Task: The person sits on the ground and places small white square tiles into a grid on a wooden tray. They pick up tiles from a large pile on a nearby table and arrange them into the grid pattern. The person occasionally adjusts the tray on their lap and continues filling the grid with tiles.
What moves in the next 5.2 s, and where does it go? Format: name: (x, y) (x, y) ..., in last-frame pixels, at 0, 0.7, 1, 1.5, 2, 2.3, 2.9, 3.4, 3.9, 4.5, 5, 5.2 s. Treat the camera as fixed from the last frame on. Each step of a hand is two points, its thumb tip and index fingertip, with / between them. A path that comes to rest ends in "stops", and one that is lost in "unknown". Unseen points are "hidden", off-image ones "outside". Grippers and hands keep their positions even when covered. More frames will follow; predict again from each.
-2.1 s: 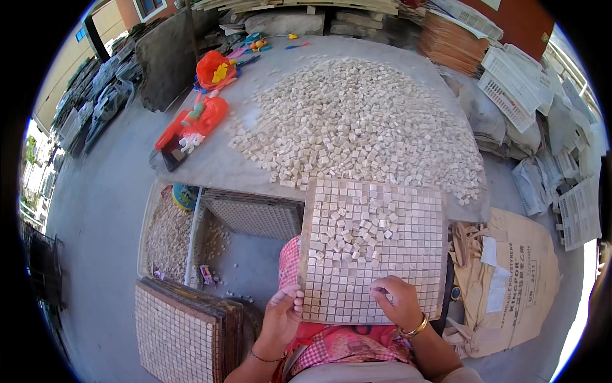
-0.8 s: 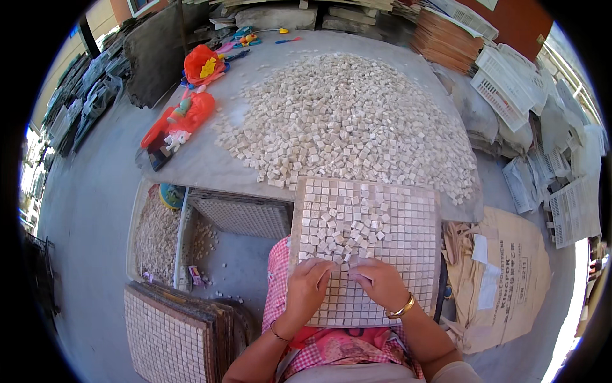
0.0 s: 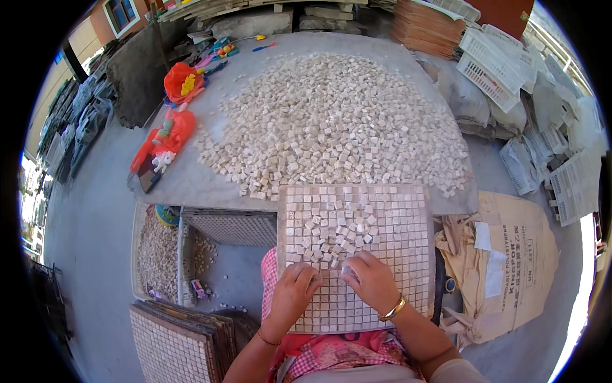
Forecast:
left hand: (319, 282)/(315, 273) (321, 281)/(320, 274) (315, 282)/(314, 274) (299, 289)/(299, 281) (321, 306)/(320, 287) (319, 304)/(316, 287) (317, 283)/(319, 272) (313, 280)/(312, 275) (288, 270)/(292, 271) (258, 273)/(257, 267) (292, 289)/(292, 285) (291, 290)/(293, 286)
right hand: (345, 277)/(348, 265) (345, 272)/(345, 264) (339, 270)/(339, 261) (336, 270)/(338, 263) (336, 269)/(338, 263) (331, 275)/(333, 273) (344, 275)/(341, 266) (348, 279)/(349, 273) (362, 274)/(361, 267) (355, 276)/(359, 268) (332, 280)/(335, 272) (328, 276)/(330, 273)

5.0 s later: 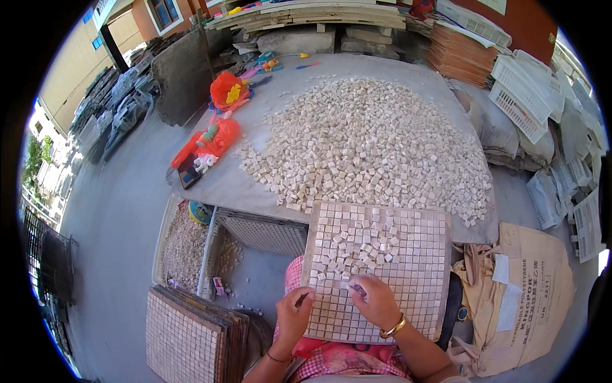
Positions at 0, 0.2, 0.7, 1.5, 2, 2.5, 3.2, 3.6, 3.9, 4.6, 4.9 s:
small white square tile: hidden hidden hidden hidden hidden hidden hidden (411, 218) (357, 270) hidden hidden
left hand: (312, 295)/(313, 292) (311, 296)/(313, 293) (322, 286)/(321, 282) (323, 283)/(324, 276) (353, 273)/(355, 263) (402, 240)/(403, 235) (420, 217)/(418, 216) (411, 222)/(410, 220) (356, 269)/(357, 266) (421, 363)/(417, 365) (344, 299)/(347, 306)
right hand: (351, 292)/(355, 285) (348, 288)/(350, 285) (344, 285)/(347, 283) (396, 264)/(401, 254) (389, 262)/(393, 253) (435, 238)/(435, 235) (428, 238)/(430, 237) (429, 235)/(429, 236) (410, 245)/(410, 241) (424, 223)/(426, 217) (433, 228)/(436, 219)

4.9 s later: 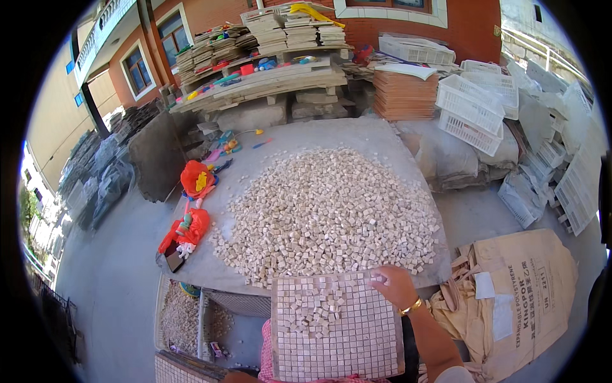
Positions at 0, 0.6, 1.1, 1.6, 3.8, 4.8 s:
left hand: (293, 354)/(298, 358) outside outside outside outside outside
right hand: (374, 287)/(376, 278) outside outside (362, 297)/(361, 290) (374, 281)/(376, 278) (368, 302)/(369, 299)

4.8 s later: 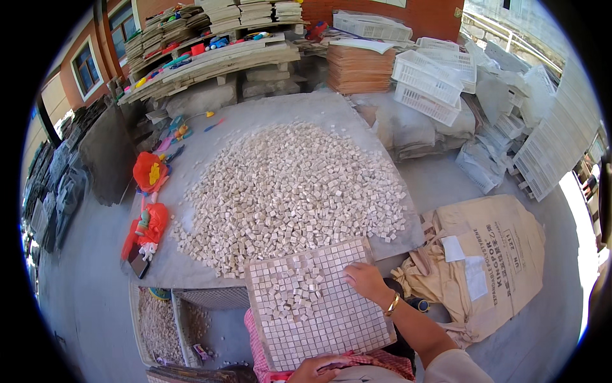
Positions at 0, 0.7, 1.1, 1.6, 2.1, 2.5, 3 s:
left hand: (343, 370)/(347, 362) (341, 368)/(345, 359) (318, 336)/(320, 332) (313, 269)/(315, 263) (298, 259)/(296, 253) (301, 259)/(302, 256) (300, 258)/(301, 254)
right hand: (346, 276)/(347, 273) (325, 275)/(326, 255) (315, 273)/(321, 265) (324, 257)/(326, 256) (316, 257)/(317, 256) (309, 255)/(310, 255) (320, 274)/(322, 270)

